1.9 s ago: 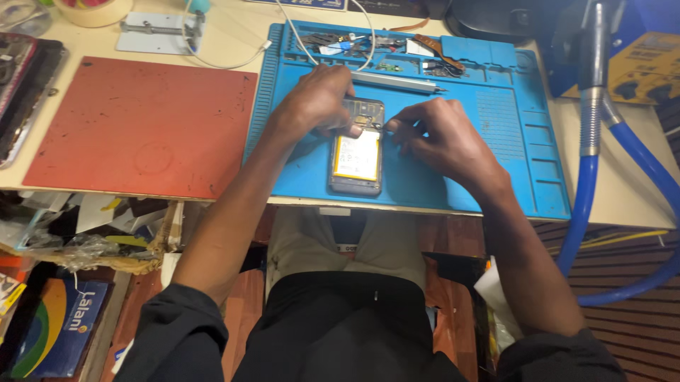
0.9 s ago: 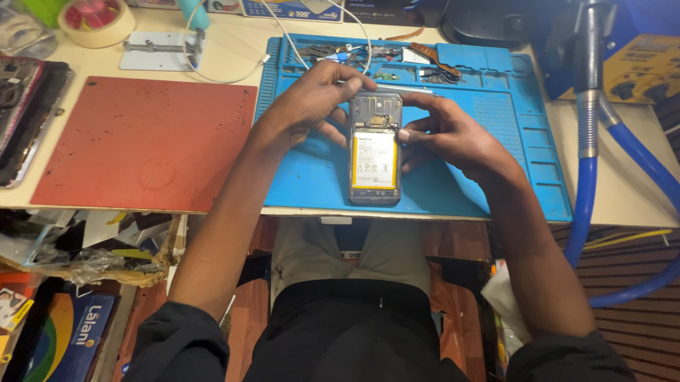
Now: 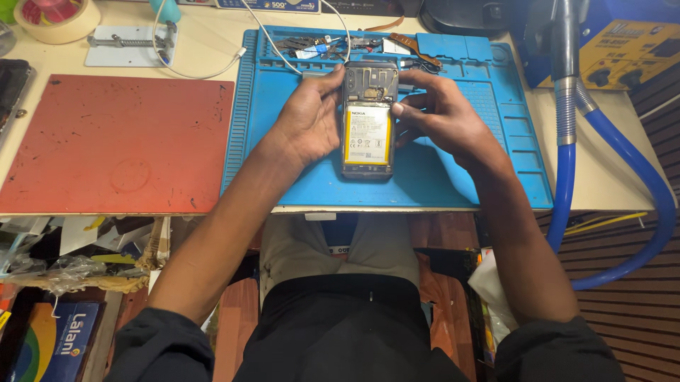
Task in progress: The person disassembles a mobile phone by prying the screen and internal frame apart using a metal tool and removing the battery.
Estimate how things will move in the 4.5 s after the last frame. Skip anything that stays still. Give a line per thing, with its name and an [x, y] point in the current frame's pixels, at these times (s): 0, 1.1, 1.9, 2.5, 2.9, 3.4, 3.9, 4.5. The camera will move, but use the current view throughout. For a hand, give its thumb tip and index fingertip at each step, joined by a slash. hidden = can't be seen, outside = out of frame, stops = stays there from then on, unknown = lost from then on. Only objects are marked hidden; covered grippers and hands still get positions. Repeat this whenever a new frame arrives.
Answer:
left hand: [339, 66]/[372, 74] [339, 68]/[366, 73] [342, 67]/[370, 74] [343, 67]/[364, 69] [341, 63]/[371, 72] [335, 66]/[366, 76] [331, 61]/[355, 66] [333, 62]/[363, 71]
right hand: [392, 109]/[384, 82] [391, 110]/[387, 81] [394, 111]/[393, 80] [392, 111]/[387, 79] [391, 102]/[385, 84] [383, 106]/[375, 93] [384, 98]/[382, 95] [379, 100]/[376, 89]

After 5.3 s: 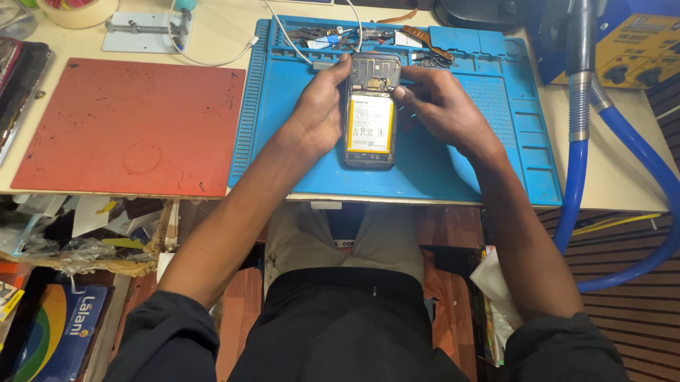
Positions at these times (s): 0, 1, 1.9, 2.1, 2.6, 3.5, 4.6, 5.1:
opened Nokia smartphone: [372, 110] [379, 111] [373, 111] [374, 107] [376, 101] [382, 104] [388, 115] [387, 111]
left hand: [345, 56]/[373, 64] [345, 51]/[384, 69] [348, 50]/[385, 66] [347, 47]/[388, 62] [351, 42]/[390, 60] [355, 42]/[399, 57] [364, 54]/[397, 71] [360, 50]/[398, 67]
right hand: [392, 91]/[388, 74] [410, 81]/[396, 79] [402, 81]/[392, 76] [403, 75]/[393, 65] [404, 73]/[400, 55] [408, 74]/[400, 59] [420, 85]/[415, 60] [420, 81]/[414, 57]

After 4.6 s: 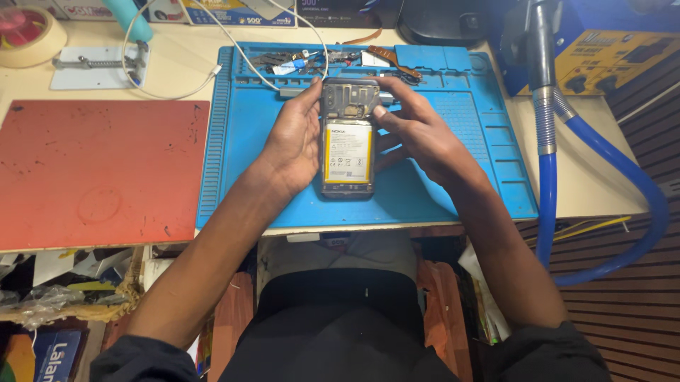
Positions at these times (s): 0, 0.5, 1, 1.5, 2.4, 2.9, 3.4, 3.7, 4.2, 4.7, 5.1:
left hand: [317, 79]/[354, 93] [313, 76]/[354, 90] [296, 74]/[352, 95] [301, 75]/[355, 94] [308, 77]/[352, 86] [312, 75]/[357, 90] [318, 81]/[364, 95] [317, 83]/[361, 94] [305, 82]/[348, 89] [304, 86]/[344, 94] [308, 90]/[346, 97]
right hand: [376, 109]/[371, 81] [375, 107]/[369, 79] [378, 107]/[374, 76] [366, 108]/[358, 83] [364, 104]/[368, 78] [391, 187]/[399, 188] [442, 279]/[441, 279] [404, 149]/[393, 126] [356, 122]/[361, 75] [353, 125]/[358, 82] [356, 125]/[361, 76]

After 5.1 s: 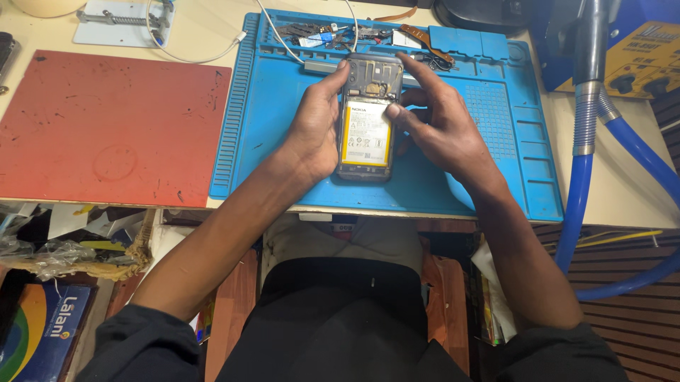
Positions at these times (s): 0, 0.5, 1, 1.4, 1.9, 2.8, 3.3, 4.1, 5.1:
opened Nokia smartphone: [369, 117] [369, 125] [367, 129] [368, 128] [369, 120] [349, 106] [346, 105] [350, 82] outside
left hand: [341, 65]/[380, 77] [317, 58]/[389, 78] [307, 55]/[394, 82] [321, 49]/[392, 77] [332, 48]/[390, 65] [301, 30]/[369, 45] [293, 37]/[362, 46] [345, 12]/[355, 35] outside
right hand: [389, 106]/[400, 55] [393, 111]/[396, 63] [400, 111]/[400, 73] [396, 111]/[397, 65] [395, 101]/[395, 60] [400, 101]/[387, 84] [394, 113]/[380, 93] [336, 163]/[340, 108] outside

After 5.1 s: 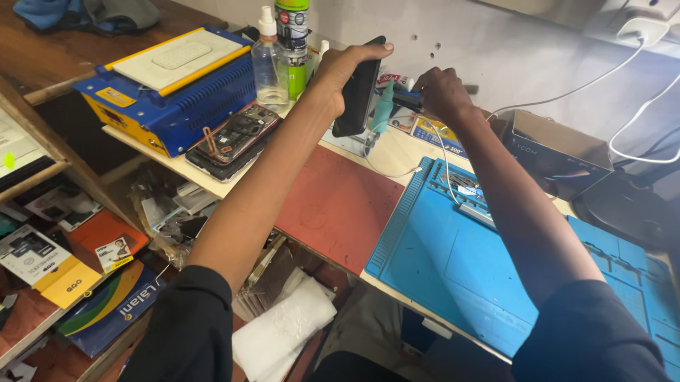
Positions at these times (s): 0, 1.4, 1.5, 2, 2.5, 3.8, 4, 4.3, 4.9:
opened Nokia smartphone: [359, 89] [504, 252] [505, 254] [375, 101] [349, 86] [381, 113] [406, 142] [471, 199] [356, 96]
black metal tweezers: hidden [491, 263] [482, 278] stops
long dark grey bar tool: hidden hidden hidden hidden [406, 102] [463, 148] [476, 159] [515, 238] [454, 76]
left hand: [386, 51]/[374, 64] [570, 258]/[548, 245] [574, 262]/[546, 246] [428, 69]/[411, 90] [388, 51]/[373, 72] [410, 86]/[410, 104] [456, 130]/[453, 142] [536, 201]/[515, 201] [390, 57]/[386, 81]
right hand: [424, 96]/[412, 93] [536, 283]/[521, 274] [541, 286]/[524, 275] [455, 102]/[443, 93] [409, 107]/[411, 93] unknown

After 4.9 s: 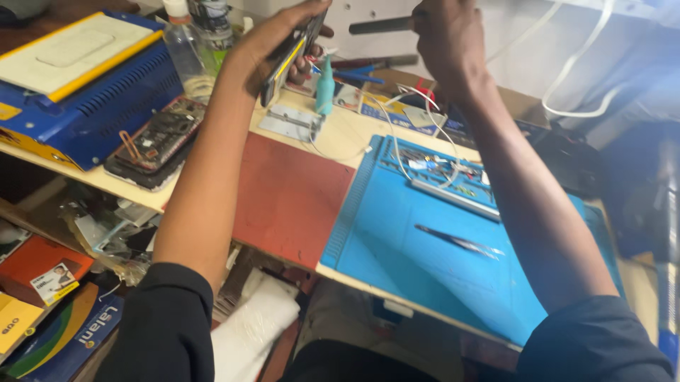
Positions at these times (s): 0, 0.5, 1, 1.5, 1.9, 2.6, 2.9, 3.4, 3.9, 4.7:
opened Nokia smartphone: [291, 57] [285, 56] [288, 77] [292, 86] [284, 88] [282, 87] [284, 88] [288, 90] [294, 91] [295, 97]
long dark grey bar tool: [395, 24] [355, 57] hidden hidden hidden hidden hidden hidden hidden hidden
blue and white glue tube: hidden hidden hidden hidden [335, 65] [339, 61] [341, 59] [345, 56] [345, 80] [345, 80]
left hand: [321, 5]/[324, 38] [313, 15]/[310, 50] [318, 37]/[311, 60] [321, 43]/[318, 63] [316, 59]/[312, 75] [314, 52]/[307, 72] [315, 54]/[308, 71] [321, 58]/[316, 73] [323, 60]/[316, 69] [324, 66]/[315, 76]
right hand: [425, 21]/[422, 13] [365, 56]/[369, 53] [330, 79]/[317, 74] [331, 81]/[325, 70] [330, 62]/[334, 38] [343, 88]/[336, 67] [343, 80]/[336, 68] [349, 74]/[340, 62] [401, 79]/[393, 71] [344, 76]/[347, 72]

